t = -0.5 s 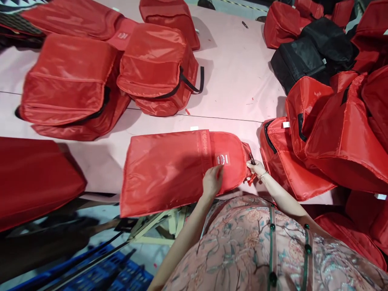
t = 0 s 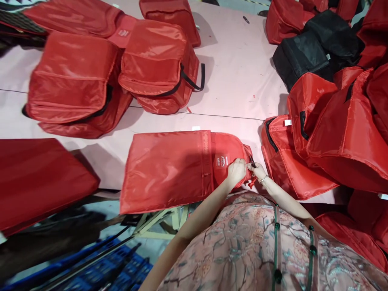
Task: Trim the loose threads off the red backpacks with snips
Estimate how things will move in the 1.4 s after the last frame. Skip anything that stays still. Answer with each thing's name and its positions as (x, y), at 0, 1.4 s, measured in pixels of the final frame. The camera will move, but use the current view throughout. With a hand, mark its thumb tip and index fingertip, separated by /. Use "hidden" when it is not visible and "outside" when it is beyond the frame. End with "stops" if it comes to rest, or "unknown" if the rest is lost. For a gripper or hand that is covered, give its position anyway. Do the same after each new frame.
black thread snips: (253, 165) (221, 167)
left hand: (245, 165)/(245, 165) (210, 169)/(213, 169)
right hand: (247, 166)/(248, 166) (223, 168)/(224, 166)

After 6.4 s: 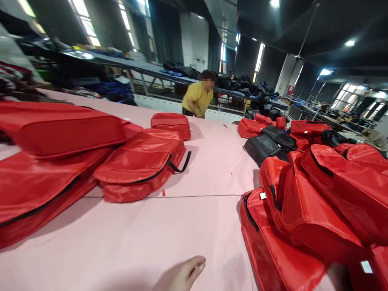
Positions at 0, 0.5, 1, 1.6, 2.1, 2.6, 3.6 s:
black thread snips: (367, 228) (291, 217) (231, 208) outside outside outside (228, 252)
red backpack: (316, 205) (252, 230) (169, 264) (176, 248) (182, 242) (184, 241) (177, 249)

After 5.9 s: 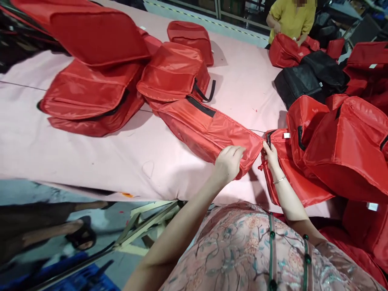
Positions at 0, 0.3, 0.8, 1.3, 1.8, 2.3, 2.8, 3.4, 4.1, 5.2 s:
black thread snips: (269, 141) (271, 144) (263, 172) (255, 170) (264, 156) (232, 154) (233, 169) (216, 176) (222, 176) hidden
red backpack: (209, 133) (216, 131) (222, 132) (220, 133) (220, 133) (206, 131) (198, 133) (195, 134) (199, 132) (203, 141)
left hand: (241, 153)/(246, 150) (252, 163)/(254, 160) (244, 159)/(244, 164) (246, 158)/(245, 163) (241, 165)/(238, 155) (200, 170)/(197, 167) (211, 176)/(212, 176) (208, 182)/(209, 181) (206, 183)/(204, 179) (210, 176)/(213, 172)
right hand: (265, 142)/(264, 147) (269, 146)/(268, 148) (260, 174)/(259, 169) (254, 174)/(251, 170) (260, 160)/(260, 152) (227, 157)/(230, 156) (230, 169)/(229, 169) (213, 172)/(217, 180) (221, 173)/(223, 180) unknown

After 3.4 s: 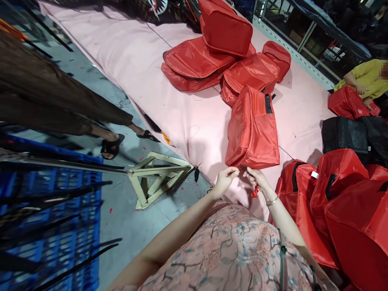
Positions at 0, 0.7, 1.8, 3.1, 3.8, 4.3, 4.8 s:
black thread snips: (248, 172) (254, 176) hidden (259, 175) stops
red backpack: (253, 131) (253, 131) (251, 139) (253, 140) stops
left hand: (239, 173)/(238, 173) (234, 173)/(233, 168) (240, 168)/(242, 167) (246, 176)/(245, 178) stops
right hand: (248, 168)/(245, 176) (256, 172)/(251, 179) unknown

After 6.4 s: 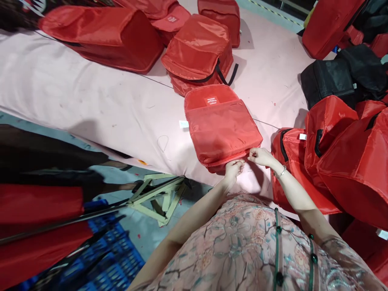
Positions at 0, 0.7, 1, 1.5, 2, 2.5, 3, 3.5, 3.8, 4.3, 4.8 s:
black thread snips: (251, 155) (262, 151) (269, 157) (265, 155) (231, 163) (220, 172) (217, 170) (234, 161) (235, 155) (223, 166) (211, 169)
red backpack: (221, 128) (232, 128) (232, 128) (222, 130) (232, 129) (234, 129) (232, 129) (233, 128) (245, 136) stops
left hand: (246, 162)/(244, 163) (234, 175)/(232, 162) (209, 135)/(207, 126) (209, 150)/(206, 148) (205, 165)/(207, 164) (208, 166)/(209, 170) (209, 163)/(209, 167) (205, 167)/(211, 161) (232, 177)/(236, 174) (207, 169)/(210, 166) (208, 172)/(209, 172)
right hand: (248, 153)/(250, 152) (262, 155)/(261, 157) (265, 160)/(267, 156) (262, 153)/(265, 150) (230, 166)/(230, 162) (220, 174)/(221, 173) (217, 173)/(218, 173) (233, 163)/(236, 163) (233, 158)/(235, 156) (223, 170)/(223, 166) (213, 171)/(214, 170)

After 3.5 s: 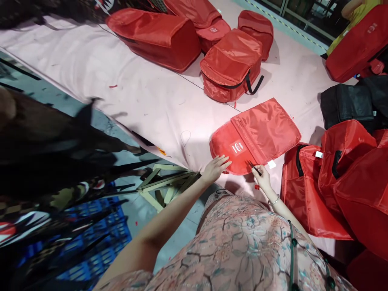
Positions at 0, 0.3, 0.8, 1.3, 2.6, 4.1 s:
black thread snips: (253, 167) (256, 161) (243, 170) (232, 171) (262, 159) (273, 159)
red backpack: (256, 136) (267, 145) stops
left hand: (224, 168)/(231, 163) (249, 182)/(252, 179) (226, 170)/(229, 168) (227, 173)/(228, 173) (250, 166)/(254, 160) (257, 157)/(254, 155)
right hand: (254, 169)/(254, 169) (255, 164)/(255, 162) (243, 174)/(243, 170) (234, 174)/(234, 172) (265, 163)/(264, 159) (272, 161)/(272, 159)

